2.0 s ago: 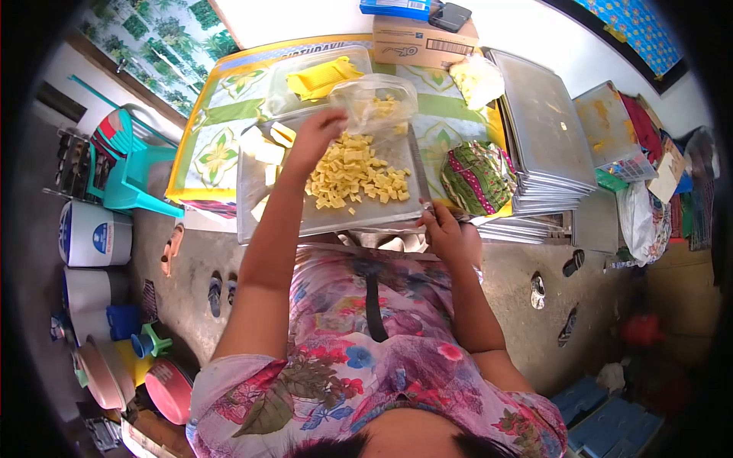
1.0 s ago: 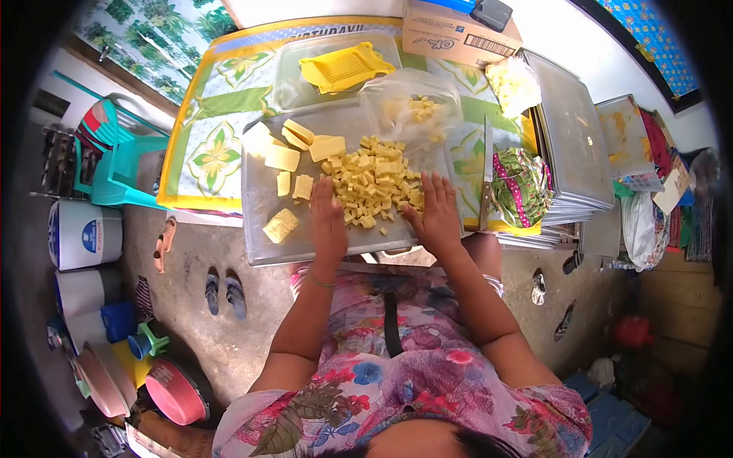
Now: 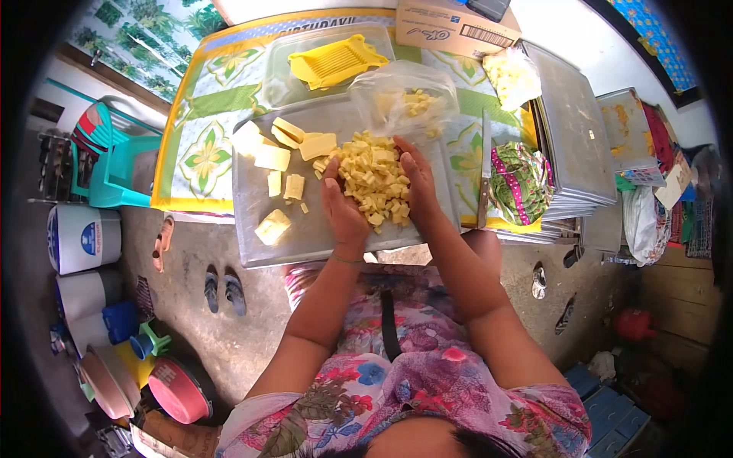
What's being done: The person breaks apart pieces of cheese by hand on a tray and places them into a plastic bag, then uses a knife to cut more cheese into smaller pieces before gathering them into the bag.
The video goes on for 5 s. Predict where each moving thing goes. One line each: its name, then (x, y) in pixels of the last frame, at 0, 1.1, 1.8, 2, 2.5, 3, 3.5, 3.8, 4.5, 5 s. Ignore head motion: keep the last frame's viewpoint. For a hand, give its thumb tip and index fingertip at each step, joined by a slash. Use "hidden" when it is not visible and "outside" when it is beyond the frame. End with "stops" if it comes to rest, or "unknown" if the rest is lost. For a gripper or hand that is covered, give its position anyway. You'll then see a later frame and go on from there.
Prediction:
bunch of diced cheese: (373, 177) (418, 101) (396, 189) (396, 189) (380, 185) (388, 199) (376, 198) (371, 191) (380, 196) (367, 196)
left hand: (327, 181)/(338, 159) (399, 71)/(411, 73) (378, 56)/(386, 56) (377, 88)/(387, 92) (426, 246)/(417, 198) (402, 228)/(387, 187) (347, 193)/(337, 175) (341, 189)/(326, 171) (342, 171)/(335, 158) (341, 195)/(333, 174)
right hand: (404, 155)/(395, 140) (440, 83)/(430, 76) (465, 76)/(456, 71) (461, 105)/(451, 99) (435, 137)/(416, 136) (414, 211)/(420, 189) (342, 137)/(331, 121) (344, 133)/(338, 131) (407, 188)/(401, 172) (377, 192)/(390, 164)

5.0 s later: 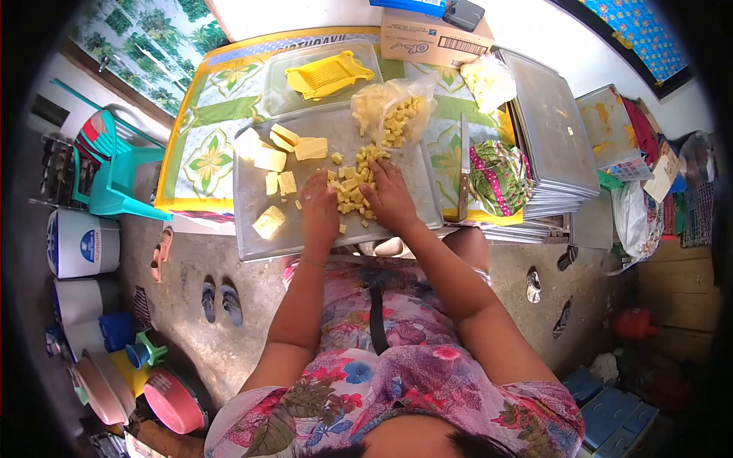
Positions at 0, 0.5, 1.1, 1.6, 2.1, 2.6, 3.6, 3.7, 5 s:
clear plastic bag: (393, 112) (393, 112) (393, 112) (393, 96) (390, 98) (386, 110) stops
bunch of diced cheese: (354, 188) (357, 179) (403, 133) (393, 106) (388, 147) stops
left hand: (330, 188)/(324, 171) (322, 167)/(345, 156) (382, 112)/(394, 105) (357, 55)/(371, 59) (342, 61)/(365, 67) (322, 112)/(351, 110) (341, 212)/(344, 200) (320, 207)/(324, 193) (330, 215)/(324, 198)
right hand: (362, 185)/(374, 161) (373, 161)/(363, 155) (428, 121)/(418, 110) (427, 70)/(418, 65) (435, 94)/(427, 92) (385, 176)/(390, 145) (427, 155)/(421, 148) (427, 166)/(421, 157) (414, 159)/(421, 143)

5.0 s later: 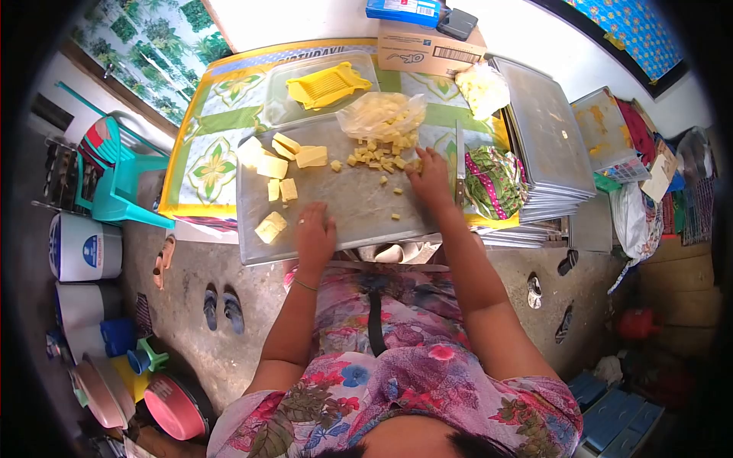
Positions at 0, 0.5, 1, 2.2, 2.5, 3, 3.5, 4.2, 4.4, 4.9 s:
bunch of diced cheese: (381, 157) (383, 158) (375, 177) (373, 183) (372, 184) (366, 186) (349, 188) (354, 196) (357, 202) (370, 178)
left hand: (330, 220)/(324, 203) (366, 157)/(362, 143) (361, 196)/(361, 181) (361, 175)/(363, 169) (353, 188)/(351, 177) (328, 189)/(329, 173) (342, 182)/(337, 164) (349, 193)/(342, 177) (342, 192)/(344, 176) (340, 177)/(355, 167)
right hand: (410, 165)/(417, 150) (393, 174)/(400, 155) (391, 163)/(392, 146) (381, 196)/(377, 177) (391, 184)/(395, 166) (381, 217)/(392, 174) (350, 204)/(345, 167) (353, 204)/(351, 186) (363, 214)/(358, 190) (358, 182)/(361, 169)

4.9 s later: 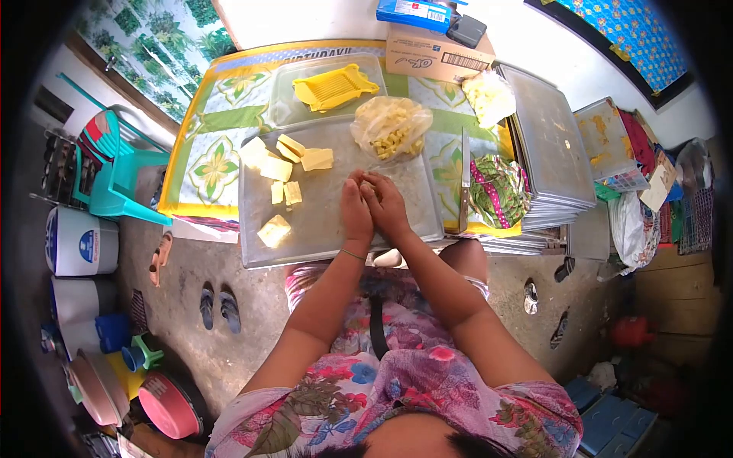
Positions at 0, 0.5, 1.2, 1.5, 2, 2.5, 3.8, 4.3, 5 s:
clear plastic bag: (392, 128) (392, 128) (397, 120) (395, 125) (392, 114) (394, 123) (395, 119) (401, 114) (402, 119)
bunch of diced cheese: (378, 185) (392, 164) (397, 126) (397, 128) (393, 119) (394, 125) stops
left hand: (347, 182)/(362, 172) (372, 139)/(382, 135) (380, 86)/(392, 93) (391, 120)/(387, 107) (368, 114)/(363, 111) (373, 127)/(374, 122) (377, 95)/(378, 94) (381, 87)/(383, 85) (380, 97)/(379, 96)
right hand: (365, 188)/(368, 175) (410, 149)/(405, 142) (432, 81)/(426, 72) (414, 124)/(411, 98) (429, 120)/(417, 95) (418, 162)/(412, 141) (378, 168)/(373, 156) (380, 161)/(373, 138) (349, 181)/(345, 165)

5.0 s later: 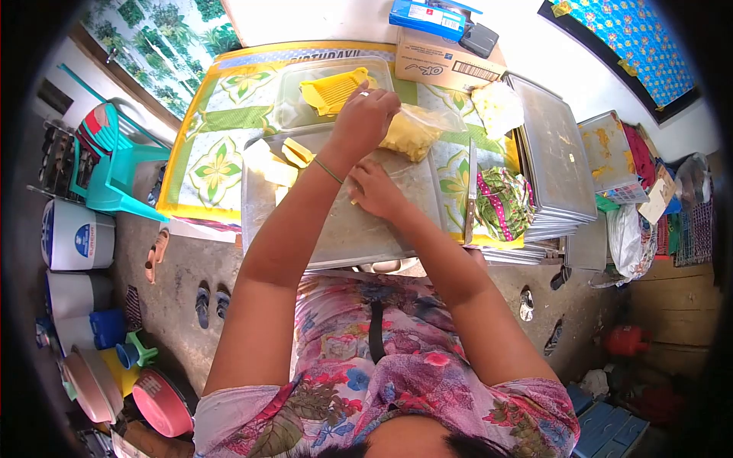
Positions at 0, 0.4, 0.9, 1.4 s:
left hand: (394, 108)/(394, 106) (381, 147)/(382, 145) (381, 170)/(374, 164) (378, 143)/(385, 120)
right hand: (357, 189)/(353, 173) (355, 202)/(351, 191) (382, 211)/(380, 206) (390, 204)/(388, 198)

